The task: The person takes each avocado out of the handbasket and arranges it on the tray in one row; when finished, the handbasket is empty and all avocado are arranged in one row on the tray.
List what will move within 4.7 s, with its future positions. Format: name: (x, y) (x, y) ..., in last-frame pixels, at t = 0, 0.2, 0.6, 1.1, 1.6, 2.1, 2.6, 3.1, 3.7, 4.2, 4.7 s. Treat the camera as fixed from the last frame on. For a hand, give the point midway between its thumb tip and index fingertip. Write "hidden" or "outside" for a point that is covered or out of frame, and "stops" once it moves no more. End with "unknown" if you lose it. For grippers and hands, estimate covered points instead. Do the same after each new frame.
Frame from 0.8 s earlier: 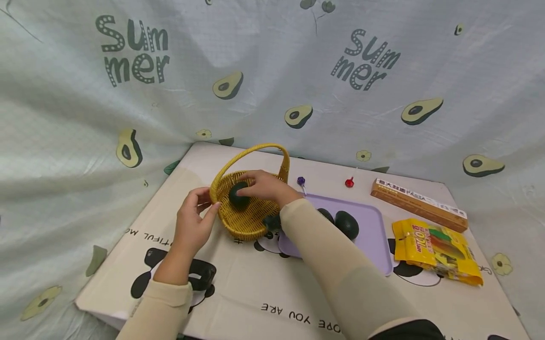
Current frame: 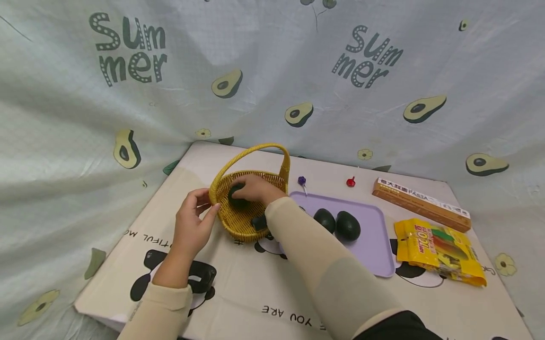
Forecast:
dark green avocado: (238, 195) (239, 196) (245, 199) (248, 197) (254, 192) (262, 194) (282, 199) (306, 200) (343, 201) (367, 205) (371, 218)
right hand: (227, 191) (227, 194) (230, 199) (232, 196) (238, 189) (248, 197) (267, 201) (296, 199) (331, 198) (357, 203) (364, 213)

